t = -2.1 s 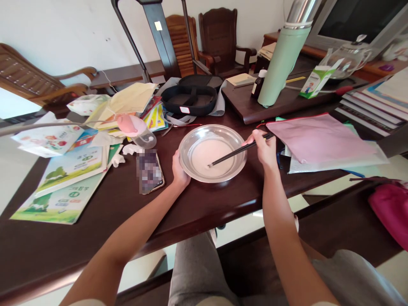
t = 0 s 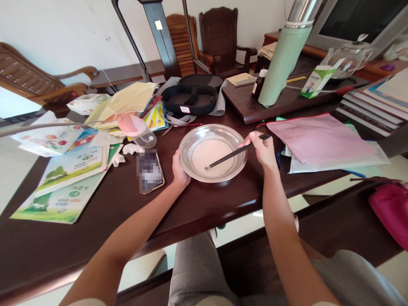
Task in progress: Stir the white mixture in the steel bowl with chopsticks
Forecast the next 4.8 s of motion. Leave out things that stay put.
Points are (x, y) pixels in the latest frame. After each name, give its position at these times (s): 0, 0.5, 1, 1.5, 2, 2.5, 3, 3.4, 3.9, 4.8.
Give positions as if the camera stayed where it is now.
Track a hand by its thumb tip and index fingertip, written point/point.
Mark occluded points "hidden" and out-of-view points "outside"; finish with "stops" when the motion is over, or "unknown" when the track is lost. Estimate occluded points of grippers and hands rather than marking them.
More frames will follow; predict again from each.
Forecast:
pair of black chopsticks: (238, 151) (234, 149) (241, 145) (245, 148) (238, 152) (234, 148) (238, 145) (235, 147) (242, 145) (233, 145)
right hand: (250, 132)/(248, 146) (245, 134)/(244, 145) (253, 128)/(250, 143) (260, 125)/(255, 142) (249, 131)/(249, 146) (245, 134)/(245, 146) (251, 131)/(247, 143) (247, 133)/(244, 145) (256, 129)/(251, 143) (246, 134)/(242, 145)

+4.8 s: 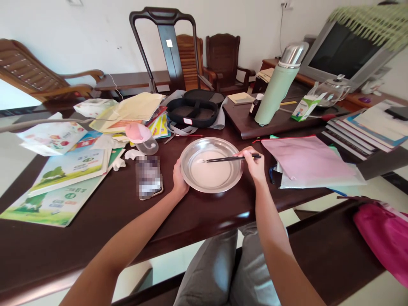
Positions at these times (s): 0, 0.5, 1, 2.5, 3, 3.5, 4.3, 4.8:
pair of black chopsticks: (231, 158) (232, 158) (235, 158) (243, 158) (246, 159) (244, 161) (243, 159) (244, 163)
right hand: (244, 150)/(239, 159) (245, 149)/(241, 158) (248, 147)/(243, 157) (258, 143)/(251, 155) (263, 141)/(254, 156) (260, 141)/(254, 156) stops

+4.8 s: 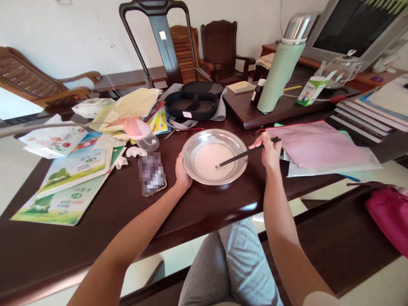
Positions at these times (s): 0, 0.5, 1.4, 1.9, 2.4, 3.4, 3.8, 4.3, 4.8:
pair of black chopsticks: (248, 153) (244, 154) (243, 154) (239, 155) (235, 154) (239, 147) (236, 149) (241, 146) (248, 148)
right hand: (261, 130)/(257, 147) (256, 132)/(253, 148) (255, 133)/(252, 148) (251, 137)/(249, 150) (247, 139)/(245, 150) (252, 134)/(248, 146) (248, 138)/(246, 148) (255, 132)/(250, 145) (264, 128)/(256, 145)

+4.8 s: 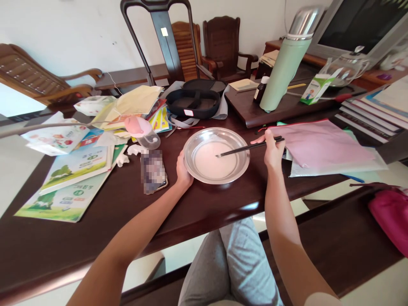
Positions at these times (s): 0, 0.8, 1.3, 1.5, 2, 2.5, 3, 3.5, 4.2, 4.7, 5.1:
pair of black chopsticks: (250, 147) (247, 145) (251, 148) (238, 150) (240, 149) (246, 146) (250, 147) (250, 151) (244, 146) (250, 147) (248, 149)
right hand: (266, 127)/(258, 144) (261, 129)/(256, 144) (267, 127)/(259, 144) (250, 137)/(248, 148) (252, 135)/(250, 147) (262, 129)/(256, 144) (266, 127)/(259, 144) (265, 128)/(259, 145) (258, 131)/(254, 145) (266, 126)/(258, 143) (265, 126)/(257, 143)

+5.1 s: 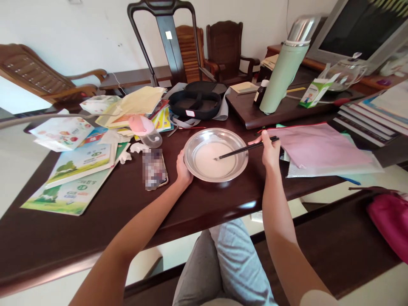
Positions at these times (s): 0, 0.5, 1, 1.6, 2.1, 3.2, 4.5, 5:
pair of black chopsticks: (247, 149) (246, 152) (239, 153) (239, 149) (244, 150) (235, 152) (234, 152) (238, 148)
left hand: (182, 146)/(187, 151) (180, 148)/(186, 150) (182, 145)/(181, 159) stops
right hand: (264, 127)/(256, 144) (262, 127)/(256, 145) (250, 134)/(248, 148) (252, 133)/(250, 146) (258, 129)/(256, 145) (247, 137)/(245, 148) (246, 138)/(244, 148) (251, 134)/(248, 147)

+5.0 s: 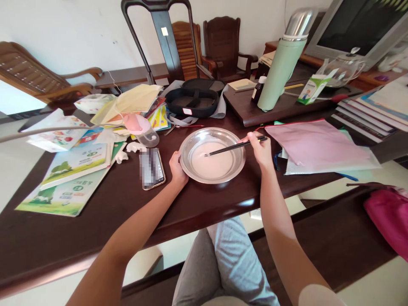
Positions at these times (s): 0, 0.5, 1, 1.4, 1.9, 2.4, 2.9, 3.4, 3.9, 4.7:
right hand: (248, 131)/(246, 144) (256, 128)/(251, 143) (253, 129)/(249, 145) (252, 129)/(249, 145) (245, 135)/(243, 147) (244, 135)/(242, 146) (251, 130)/(249, 145) (254, 128)/(251, 145) (247, 133)/(246, 147) (247, 133)/(247, 148)

